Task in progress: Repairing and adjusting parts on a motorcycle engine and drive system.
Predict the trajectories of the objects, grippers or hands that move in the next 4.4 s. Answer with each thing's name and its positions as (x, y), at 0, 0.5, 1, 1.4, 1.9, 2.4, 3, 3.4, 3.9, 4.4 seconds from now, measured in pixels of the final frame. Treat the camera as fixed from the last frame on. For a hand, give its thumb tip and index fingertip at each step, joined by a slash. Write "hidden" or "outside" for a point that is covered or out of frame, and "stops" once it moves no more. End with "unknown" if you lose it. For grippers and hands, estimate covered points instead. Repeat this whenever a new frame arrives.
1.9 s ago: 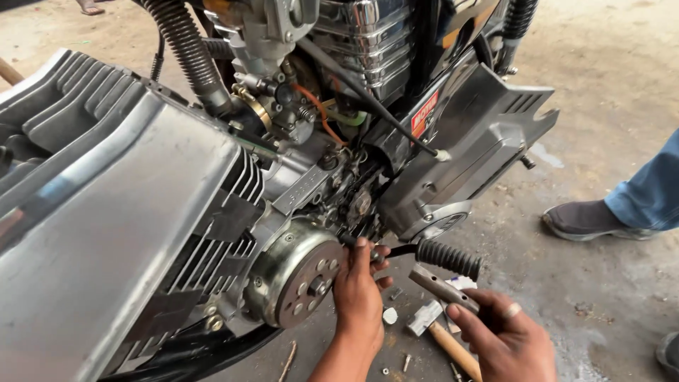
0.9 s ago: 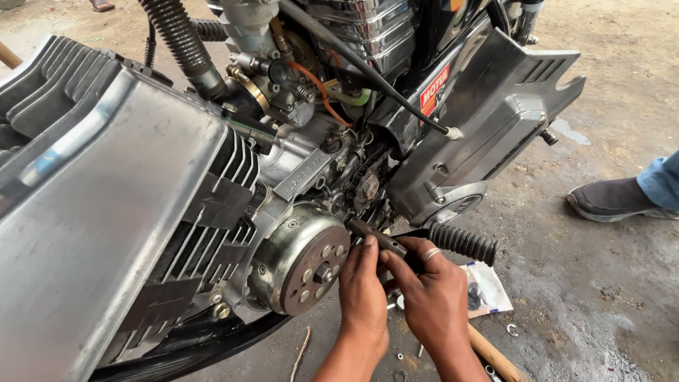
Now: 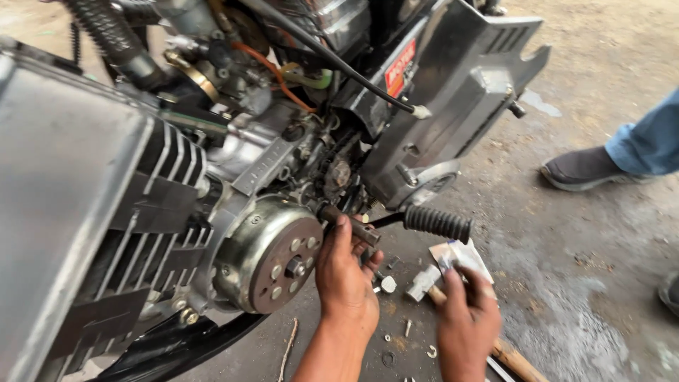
hammer with wooden handle: (483, 336) (473, 323) (425, 308) (435, 307) (438, 311) (412, 297) (414, 297) (410, 295) stops
right hand: (448, 276)/(452, 268) (484, 338)/(484, 318) (416, 335)/(429, 329) (404, 338)/(410, 326) (434, 332)/(398, 325) (418, 314)/(383, 313) (418, 316)/(385, 321) (424, 317)/(388, 326) (419, 323)/(387, 331) (417, 316)/(386, 327)

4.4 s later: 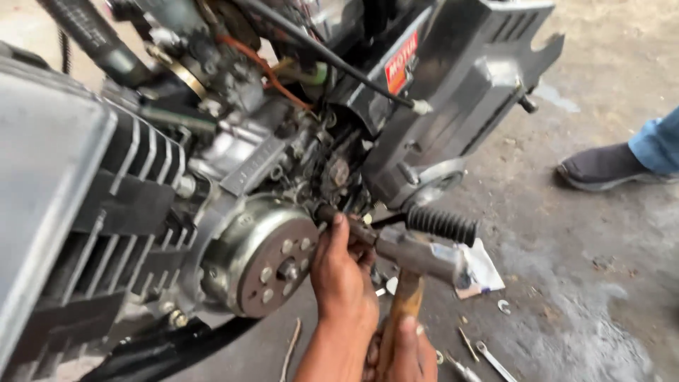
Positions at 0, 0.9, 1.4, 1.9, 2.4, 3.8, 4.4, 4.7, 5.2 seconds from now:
tubular metal socket wrench: (349, 225) (347, 224) (347, 225) (470, 299) (365, 282) hidden hidden hidden hidden
hammer with wooden handle: (405, 302) (408, 299) (408, 300) (613, 333) (576, 336) stops
left hand: (336, 220)/(350, 219) (334, 219)/(349, 221) (333, 219)/(348, 221) (478, 294)/(472, 303) (384, 275)/(384, 283) (309, 252)/(318, 238) (314, 250)/(322, 239) (313, 252)/(325, 239) (329, 241)/(338, 229)
right hand: (417, 324)/(385, 334) (420, 314)/(384, 341) (417, 316)/(385, 335) (577, 356)/(621, 361) (400, 252)/(413, 230) (307, 231)/(325, 201) (314, 223)/(331, 200) (324, 230)/(342, 211) (349, 232)/(362, 214)

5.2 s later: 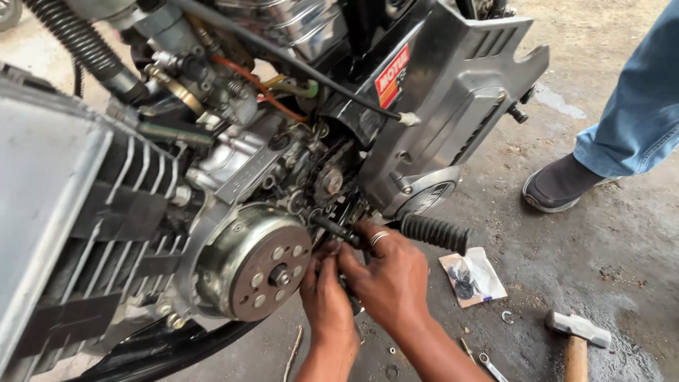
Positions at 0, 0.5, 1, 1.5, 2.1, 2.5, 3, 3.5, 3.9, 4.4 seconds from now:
tubular metal socket wrench: hidden hidden (352, 287) (348, 300) (359, 304) (367, 290) (369, 286) (372, 282) (374, 279) (400, 257)
left hand: (330, 254)/(339, 243) (333, 247)/(351, 240) (331, 248)/(346, 240) (331, 255)/(348, 254) (333, 254)/(356, 254) (335, 239)/(353, 237) (310, 225)/(326, 218) (307, 227)/(321, 219) (337, 250)/(353, 242) (329, 247)/(351, 238)
right hand: (347, 247)/(360, 228) (353, 238)/(364, 219) (347, 241)/(358, 222) (351, 250)/(367, 216) (351, 248)/(365, 253) (353, 245)/(373, 251) (350, 245)/(373, 249) (354, 248)/(372, 246) (377, 275)/(384, 252) (414, 285)/(424, 257)

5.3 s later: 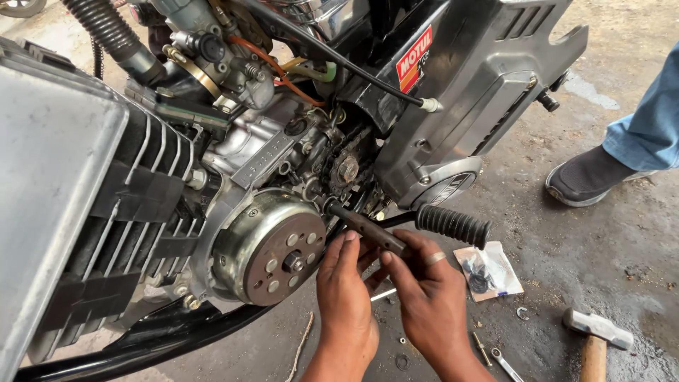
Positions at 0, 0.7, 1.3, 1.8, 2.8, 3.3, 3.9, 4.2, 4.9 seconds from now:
tubular metal socket wrench: (368, 229) (357, 225) (356, 223) (355, 222) (360, 219) (356, 221) (356, 214) (356, 216) (357, 209)
hammer with wooden handle: (594, 360) (594, 360) (584, 375) (579, 371) (417, 302) (410, 294) (409, 285) (417, 293) (415, 275)
left hand: (348, 235)/(369, 232) (349, 221)/(372, 222) (350, 218)/(365, 220) (349, 219)/(364, 222) (354, 214)/(365, 213) (349, 217)/(362, 217) (349, 210)/(365, 211) (350, 214)/(364, 212) (348, 207)/(364, 203)
right hand: (387, 255)/(397, 233) (369, 252)/(378, 228) (570, 368)/(639, 376) (572, 348)/(571, 352) (414, 302)/(412, 281) (410, 293)/(403, 280) (411, 293)/(396, 285) (432, 302)/(403, 300) (413, 286)/(405, 274)

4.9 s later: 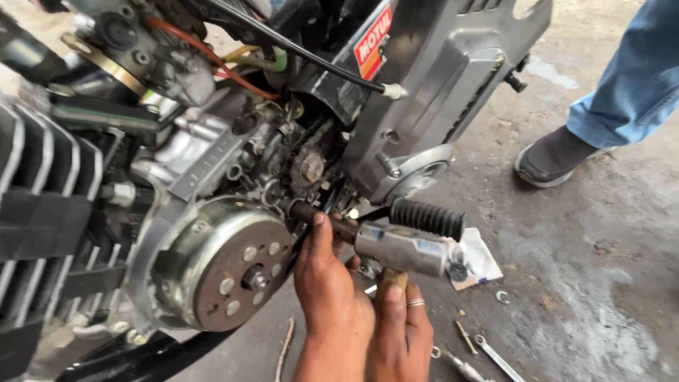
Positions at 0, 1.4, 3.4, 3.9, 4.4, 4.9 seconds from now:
hammer with wooden handle: (393, 291) (386, 299) (583, 323) stops
left hand: (314, 219)/(332, 213) (311, 234)/(329, 229) unknown
right hand: (393, 297)/(384, 284) (403, 315)/(395, 293) (286, 231)/(299, 215) (298, 240)/(313, 224) (359, 269)/(376, 273) (328, 242)/(345, 235)

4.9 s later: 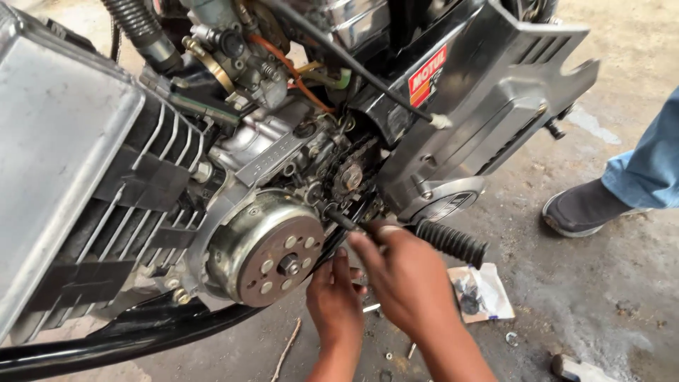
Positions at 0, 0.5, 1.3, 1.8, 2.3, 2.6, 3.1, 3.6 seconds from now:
left hand: (337, 251)/(353, 259) (327, 230)/(349, 233) (340, 224)/(354, 228) (377, 275)/(372, 275) (358, 293)/(345, 293) (370, 304)/(354, 304) (407, 355)/(391, 334) outside
right hand: (361, 235)/(374, 233) (355, 238)/(374, 256) (368, 236)/(386, 253) (395, 239)/(385, 236) (351, 249)/(346, 208) (366, 294)/(366, 284) unknown

